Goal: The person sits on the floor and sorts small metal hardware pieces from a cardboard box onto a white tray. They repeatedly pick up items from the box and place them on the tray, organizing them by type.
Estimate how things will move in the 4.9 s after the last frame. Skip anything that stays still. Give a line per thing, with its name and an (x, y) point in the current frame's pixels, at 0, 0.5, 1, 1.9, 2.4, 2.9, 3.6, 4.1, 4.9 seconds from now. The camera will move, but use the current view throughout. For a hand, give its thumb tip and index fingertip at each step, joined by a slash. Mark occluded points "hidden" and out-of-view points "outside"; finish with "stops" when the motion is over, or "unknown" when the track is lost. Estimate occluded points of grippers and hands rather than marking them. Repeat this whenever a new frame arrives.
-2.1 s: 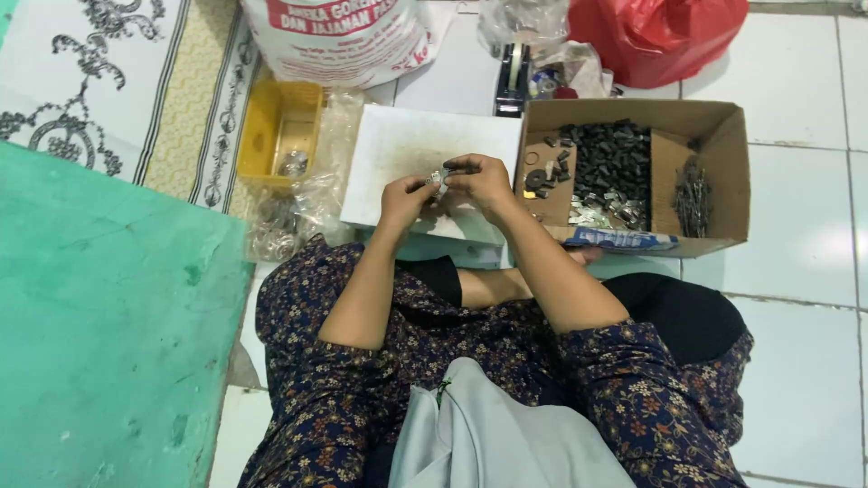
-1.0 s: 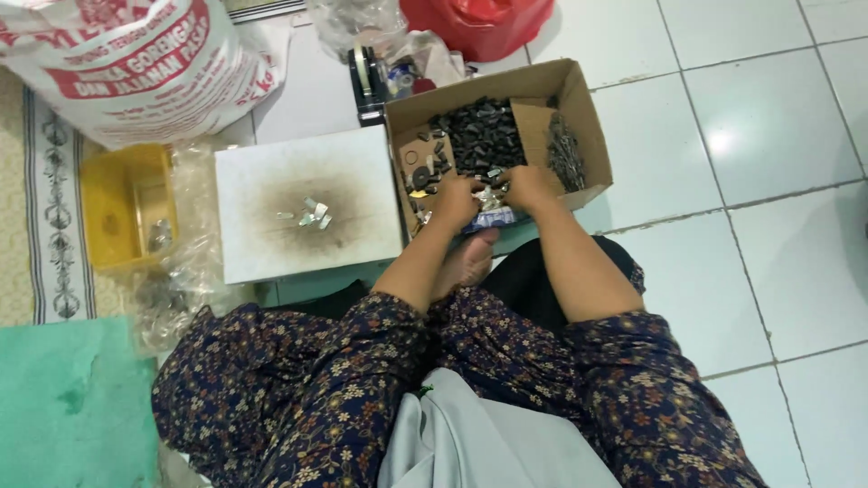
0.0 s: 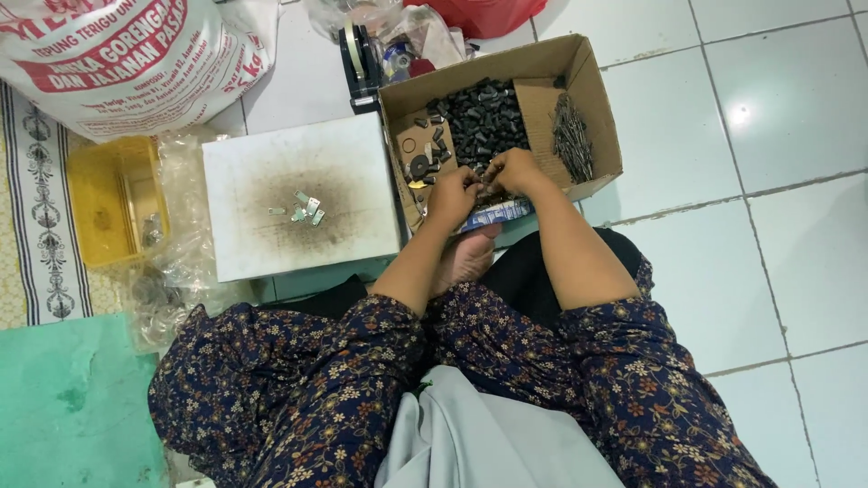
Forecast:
bunch of small silver metal plates: (481, 183) (478, 175) (477, 176) (293, 216) (306, 216) hidden hidden hidden hidden
left hand: (476, 185)/(475, 181) (469, 160)/(466, 157) (473, 171)/(468, 162) (286, 221)/(274, 212) (285, 222)/(272, 213) (398, 183)/(395, 178) (477, 198)/(480, 180) (477, 197)/(479, 200) (480, 173)/(476, 161)
right hand: (489, 188)/(487, 178) (483, 167)/(488, 158) (480, 170)/(484, 160) (291, 218)/(294, 202) (384, 172)/(385, 156) (512, 164)/(508, 152) (501, 189)/(503, 189) (494, 193)/(494, 186) (489, 176)/(492, 166)

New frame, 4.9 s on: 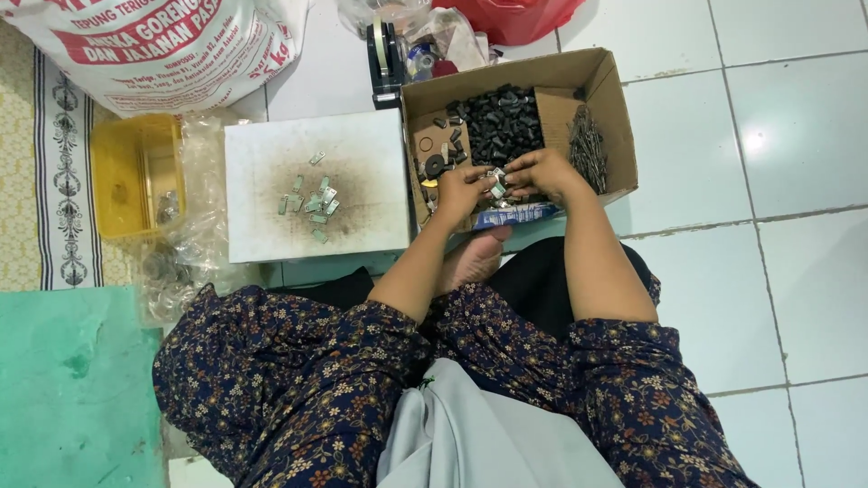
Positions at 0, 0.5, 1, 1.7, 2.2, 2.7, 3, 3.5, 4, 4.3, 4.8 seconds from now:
bunch of small silver metal plates: (498, 184) (487, 176) (381, 175) (290, 202) hidden hidden hidden hidden hidden hidden hidden
left hand: (495, 177)/(491, 165) (486, 160)/(484, 159) (396, 179)/(382, 157) (254, 184)/(253, 175) (466, 168)/(470, 161) (491, 211)/(493, 183) (494, 214)/(494, 191) (493, 208)/(497, 180) (494, 202)/(496, 191) (490, 198)/(493, 196) (493, 201)/(496, 199)
right hand: (503, 181)/(507, 172) (496, 171)/(496, 168) (391, 174)/(398, 163) (378, 166)/(370, 152) (522, 191)/(520, 177) (532, 183)/(535, 185) (537, 180)/(534, 187) (527, 178)/(524, 184) (519, 184)/(520, 192) (516, 190)/(514, 185) (520, 191)/(518, 181)

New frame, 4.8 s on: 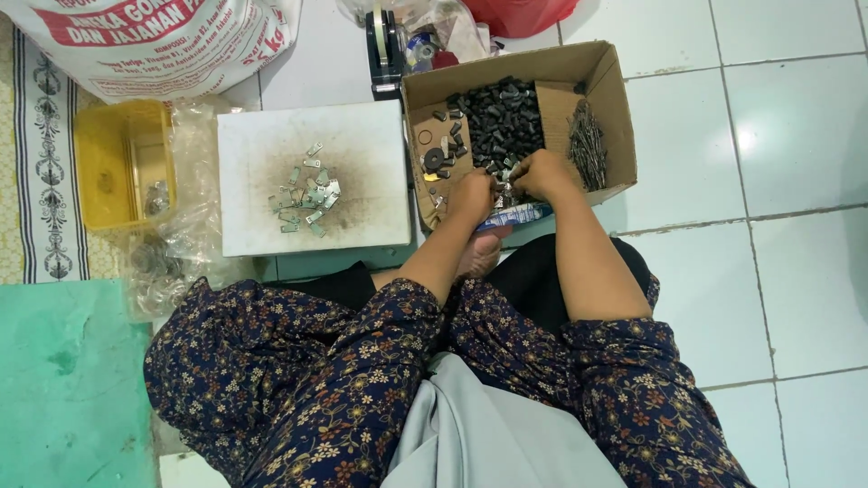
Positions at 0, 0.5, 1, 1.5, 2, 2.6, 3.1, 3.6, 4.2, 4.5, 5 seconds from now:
bunch of small silver metal plates: hidden hidden (498, 185) (497, 186) (499, 176) (478, 168) (321, 193) (311, 194) hidden hidden hidden
left hand: (490, 195)/(493, 192) (490, 195)/(493, 189) (485, 193)/(489, 191) (493, 189)/(495, 184) (495, 180)/(488, 174) (474, 168)/(464, 163) (321, 200)/(314, 194) (295, 206)/(292, 201) (489, 177)/(496, 166) (491, 197)/(491, 174) (485, 195)/(490, 186)
right hand: (517, 185)/(516, 175) (516, 178)/(512, 163) (516, 188)/(513, 180) (513, 178)/(505, 168) (506, 176)/(509, 161) (480, 167)/(482, 155) (321, 197)/(320, 179) (384, 172)/(378, 154) (536, 180)/(533, 174) (523, 181)/(521, 181) (514, 183)/(514, 176)

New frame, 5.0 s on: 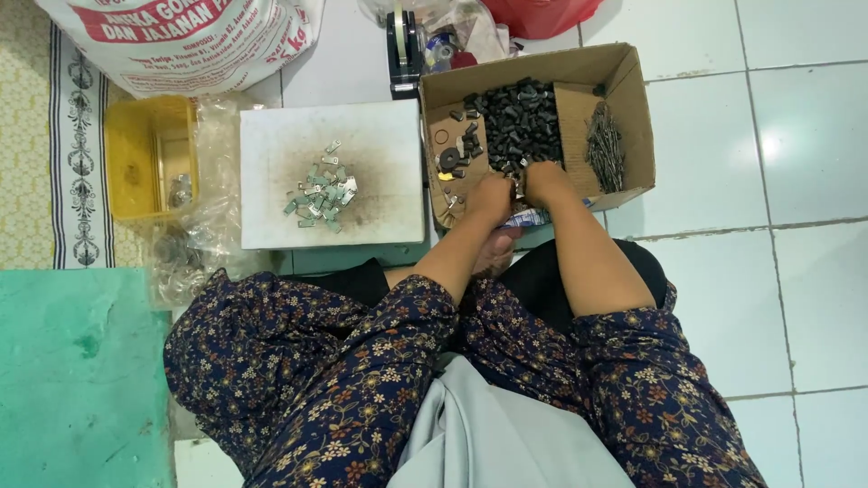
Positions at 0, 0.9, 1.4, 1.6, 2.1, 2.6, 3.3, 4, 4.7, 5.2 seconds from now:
bunch of small silver metal plates: hidden (513, 180) (506, 176) (508, 174) (500, 169) (348, 189) hidden hidden hidden hidden
left hand: (503, 200)/(509, 190) (508, 176)/(505, 172) (506, 178)/(499, 168) (507, 179)/(501, 167) (502, 168)/(492, 160) (349, 189)/(336, 181) (381, 181)/(373, 168) (502, 197)/(503, 174) (501, 196)/(508, 192) (503, 189)/(507, 184)
right hand: (534, 189)/(534, 181) (523, 178)/(523, 172) (532, 166)/(531, 161) (531, 165)/(531, 161) (510, 173)/(513, 161) (353, 192)/(353, 179) (524, 141)/(522, 130) (538, 173)/(540, 176) (525, 187)/(519, 179) (513, 196)/(516, 180)

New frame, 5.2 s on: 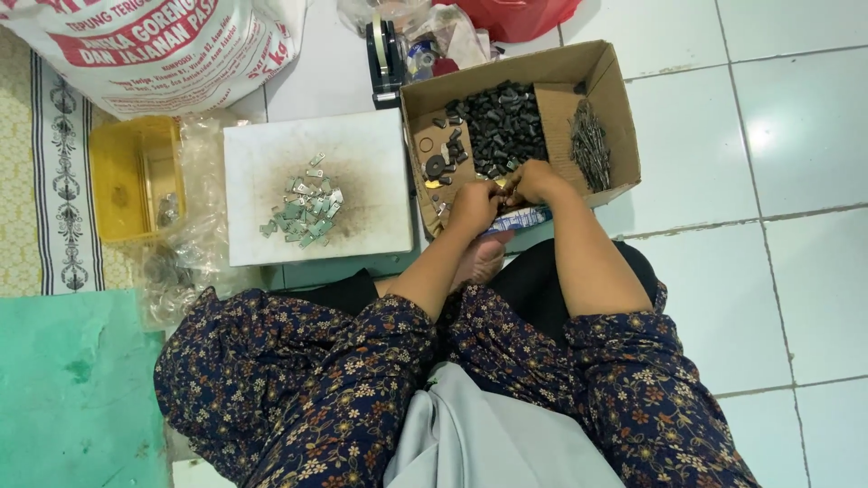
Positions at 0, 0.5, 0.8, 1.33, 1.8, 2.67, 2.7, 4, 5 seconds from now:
bunch of small silver metal plates: (499, 194) (499, 181) (499, 179) (495, 175) (469, 174) (300, 199) (300, 199) hidden hidden
left hand: (495, 197)/(499, 192) (490, 187)/(492, 176) (491, 186)/(492, 173) (485, 181)/(485, 170) (469, 174)/(462, 163) (314, 189)/(296, 172) (325, 186)/(309, 168) (477, 210)/(477, 208) (484, 211)/(485, 207)
right hand: (505, 204)/(508, 187) (506, 182)/(510, 172) (507, 180)/(509, 171) (505, 179)/(509, 168) (475, 177)/(479, 165) (398, 176)/(388, 158) (413, 168)/(404, 151) (490, 165)/(499, 155) (511, 189)/(508, 187)

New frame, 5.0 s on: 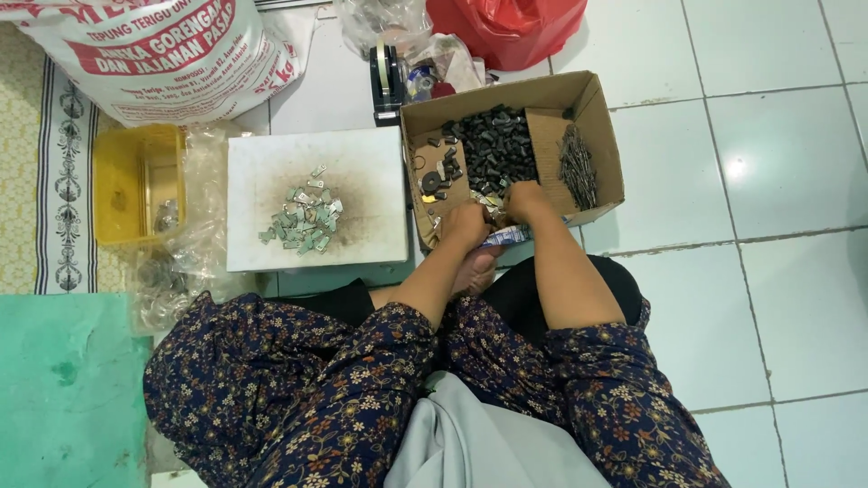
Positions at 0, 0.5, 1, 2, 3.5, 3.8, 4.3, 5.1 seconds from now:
round silver metal disc: hidden (509, 203) (449, 158) (423, 161) stops
left hand: (486, 226)/(487, 222) (486, 227)/(489, 215) (491, 227)/(486, 219) (492, 216)/(485, 207) (498, 202)/(491, 193) (496, 198)/(495, 189) (495, 197)/(494, 188) (492, 203)/(487, 179)
right hand: (512, 205)/(509, 204) (521, 197)/(511, 186) (470, 169)/(481, 142) (504, 210)/(505, 206) (508, 200)/(507, 191) (510, 195)/(508, 185) (506, 194)/(507, 180) (502, 199)/(503, 184)

